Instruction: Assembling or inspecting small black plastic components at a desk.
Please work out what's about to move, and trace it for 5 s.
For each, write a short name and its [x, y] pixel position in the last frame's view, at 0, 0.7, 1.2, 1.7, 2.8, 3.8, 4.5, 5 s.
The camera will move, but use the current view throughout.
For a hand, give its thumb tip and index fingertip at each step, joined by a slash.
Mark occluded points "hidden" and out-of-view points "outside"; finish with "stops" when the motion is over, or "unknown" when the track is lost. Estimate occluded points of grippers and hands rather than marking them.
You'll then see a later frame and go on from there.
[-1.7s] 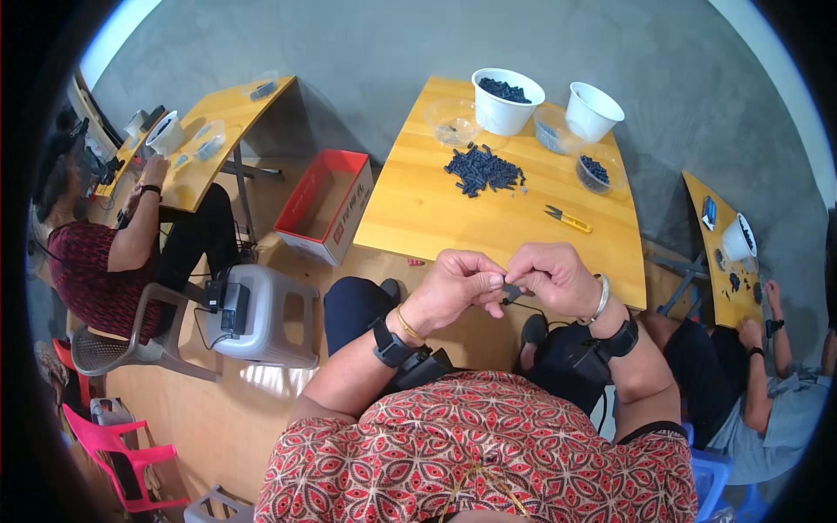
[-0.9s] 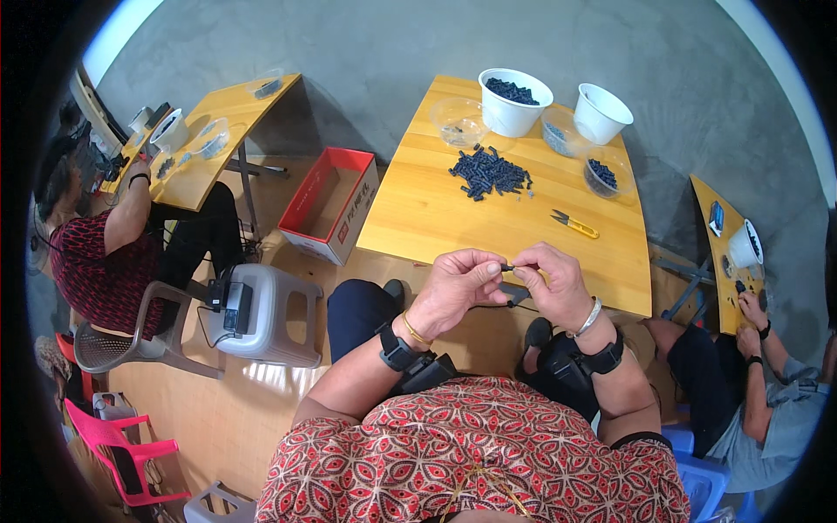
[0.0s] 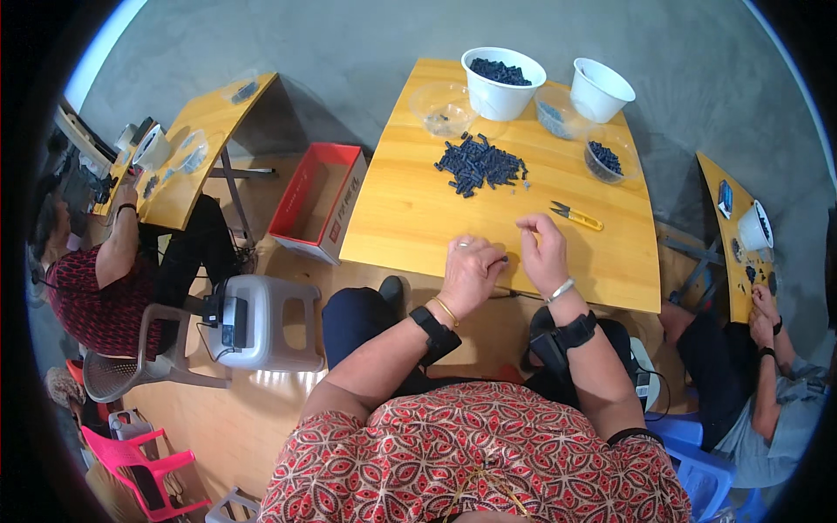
black plastic connector: [504, 259] [501, 256] [500, 254] [510, 242] hidden hidden hidden hidden
left hand: [498, 268]/[497, 264] [491, 272]/[491, 274] [493, 262]/[490, 266] [494, 249]/[500, 257] [479, 252]/[483, 245] [471, 241]/[475, 235] [466, 244]/[470, 242] [466, 243]/[470, 241]
right hand: [521, 240]/[517, 233] [492, 229]/[491, 235] [502, 225]/[497, 224] [517, 248]/[516, 241] [576, 162]/[579, 156] [492, 235]/[487, 230] [524, 197]/[529, 199] [522, 199]/[526, 198]

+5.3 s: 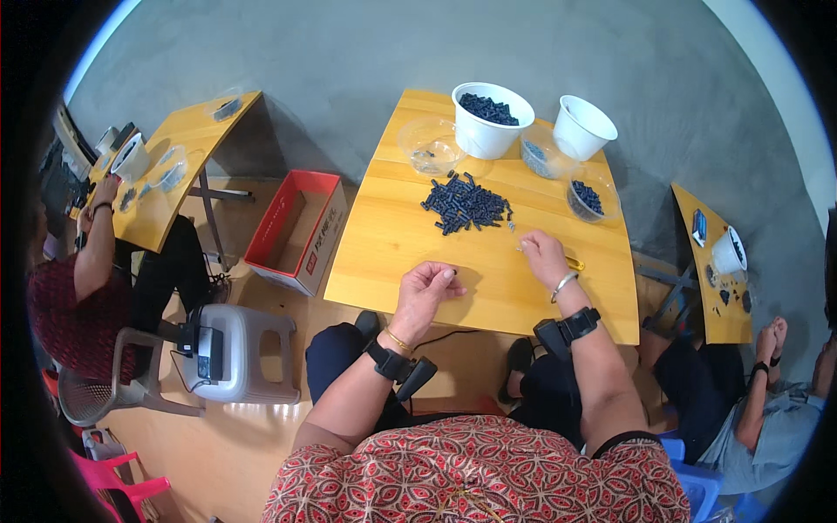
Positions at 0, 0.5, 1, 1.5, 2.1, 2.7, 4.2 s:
black plastic connector housing: [454, 272] [454, 271] [460, 275] [507, 322] [515, 356] [511, 351] [427, 284]
tiny metal insert: [519, 247] [532, 245] [540, 276] [554, 347] [546, 398] [518, 387] [425, 282]
left hand: [448, 272]/[454, 271] [445, 272]/[452, 274] [452, 277]/[458, 278] [492, 323]/[504, 318] [495, 354]/[516, 355] [497, 350]/[510, 350] [415, 287]/[424, 287]
right hand: [522, 245]/[522, 245] [532, 249]/[529, 246] [525, 262]/[526, 257] [552, 324]/[545, 317] [545, 363]/[544, 357] [527, 357]/[527, 358] [484, 228]/[487, 228]

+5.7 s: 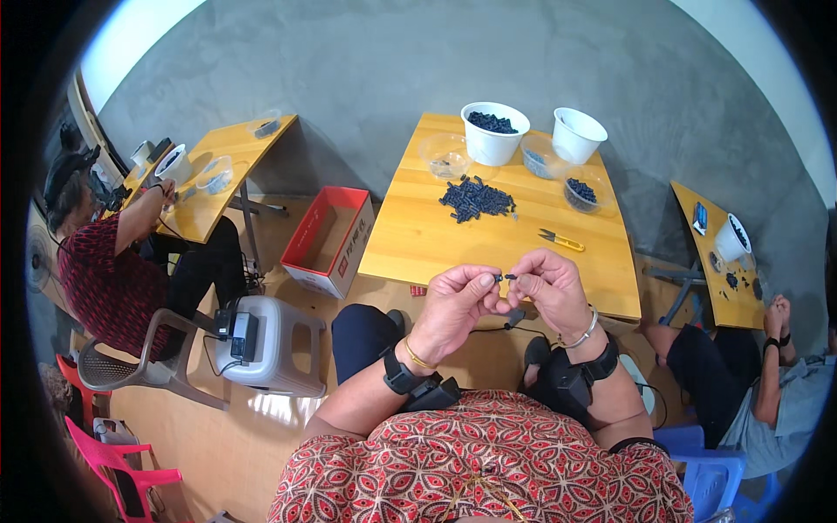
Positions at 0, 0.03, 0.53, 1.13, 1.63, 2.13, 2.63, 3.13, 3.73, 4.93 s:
left hand: [485, 280]/[495, 275] [485, 279]/[494, 274] [483, 279]/[490, 273] [479, 275]/[490, 277] [482, 277]/[493, 281] [483, 278]/[494, 282] [485, 280]/[496, 285] [495, 289]/[505, 293] [488, 281]/[499, 284] [478, 277]/[490, 277]
right hand: [516, 283]/[514, 275] [516, 282]/[514, 275] [513, 278]/[511, 276] [512, 284]/[513, 285] [517, 287]/[517, 287] [515, 290]/[516, 288] [516, 290]/[516, 290] [517, 292]/[512, 293] [518, 287]/[517, 286] [504, 286]/[504, 281]

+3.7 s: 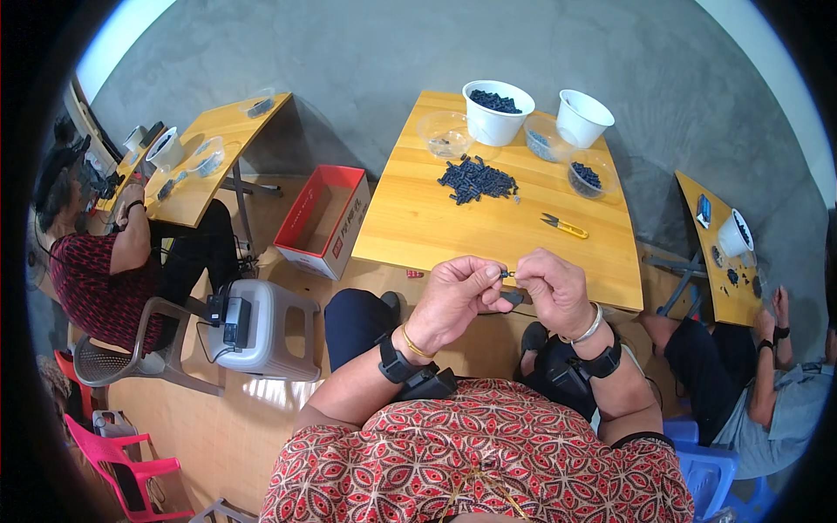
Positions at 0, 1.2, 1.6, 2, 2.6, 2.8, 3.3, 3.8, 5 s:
black plastic connector housing: [504, 273] [493, 268] [498, 261] [500, 261] [498, 254] [497, 252] [494, 246] [509, 237] hidden
black plastic sleeve: [513, 275] [501, 269] hidden hidden hidden hidden hidden [517, 236] hidden
left hand: [489, 270]/[501, 273] [479, 265]/[491, 265] [493, 263]/[497, 259] [497, 268]/[495, 262] [489, 271]/[490, 273] [489, 270]/[489, 273] [491, 256]/[487, 260] [498, 240]/[502, 243] [477, 251]/[480, 252]
right hand: [522, 278]/[521, 278] [505, 275]/[506, 270] [502, 267]/[504, 263] [513, 261]/[509, 259] [492, 235]/[488, 239] [490, 235]/[489, 240] [502, 229]/[500, 224] [514, 243]/[515, 235] [552, 178]/[553, 171]

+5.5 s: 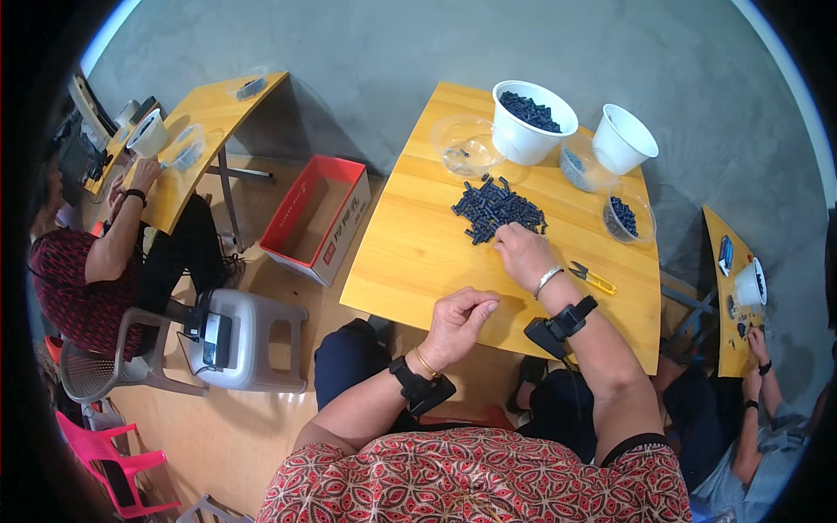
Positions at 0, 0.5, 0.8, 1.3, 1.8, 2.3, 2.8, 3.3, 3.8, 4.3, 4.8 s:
black plastic connector housing: hidden [479, 241] [489, 252] [508, 272] [493, 294] [494, 292] [501, 293] [530, 327] [542, 367] [553, 378] [538, 370]
tiny metal insert: hidden hidden hidden hidden hidden hidden [539, 276] [538, 336] [547, 373] [559, 373] [568, 365]
left hand: [491, 307]/[494, 305] [488, 303]/[493, 299] [487, 303]/[493, 298] [486, 295]/[494, 288] [483, 294]/[491, 293] [488, 297]/[495, 294] [495, 303]/[502, 296] [520, 332]/[533, 334] [529, 368]/[541, 372] [540, 383]/[552, 385] [532, 381]/[551, 374]
right hand: [498, 249]/[502, 245] [483, 249]/[483, 243] [487, 253]/[487, 248] [514, 282]/[513, 276] [544, 266]/[544, 265] [550, 250]/[554, 250] [542, 284]/[545, 280] [544, 343]/[548, 339] [551, 378]/[552, 376] [556, 382]/[555, 377] [572, 367]/[566, 362]

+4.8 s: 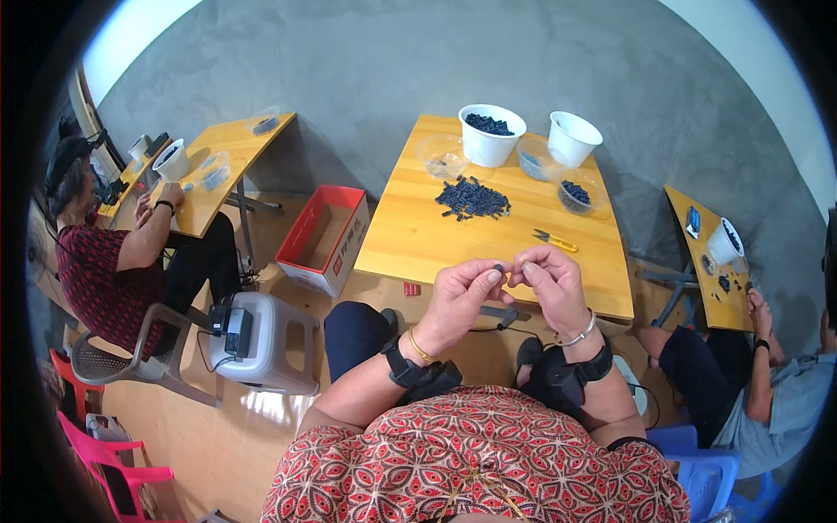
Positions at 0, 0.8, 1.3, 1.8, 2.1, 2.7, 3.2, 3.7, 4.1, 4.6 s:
black plastic connector housing: [498, 268] [496, 266] [490, 262] [498, 267] [501, 269] [503, 274] [496, 264] [497, 274] [480, 268] [463, 261]
tiny metal insert: [522, 265] [516, 265] [512, 269] [509, 265] [511, 264] [506, 273] hidden hidden hidden hidden
left hand: [495, 276]/[509, 273] [493, 277]/[503, 269] [481, 263]/[491, 260] [488, 273]/[494, 264] [492, 278]/[494, 268] [491, 284]/[495, 279] [488, 278]/[488, 268] [489, 285]/[489, 279] [480, 278]/[484, 272] [456, 264]/[461, 262]
right hand: [525, 267]/[520, 264] [517, 273]/[519, 268] [518, 272]/[513, 267] [515, 271]/[513, 265] [519, 265]/[516, 263] [515, 275]/[509, 273] [506, 281]/[502, 257] [504, 284]/[502, 270] [492, 276]/[490, 273] [499, 226]/[501, 223]

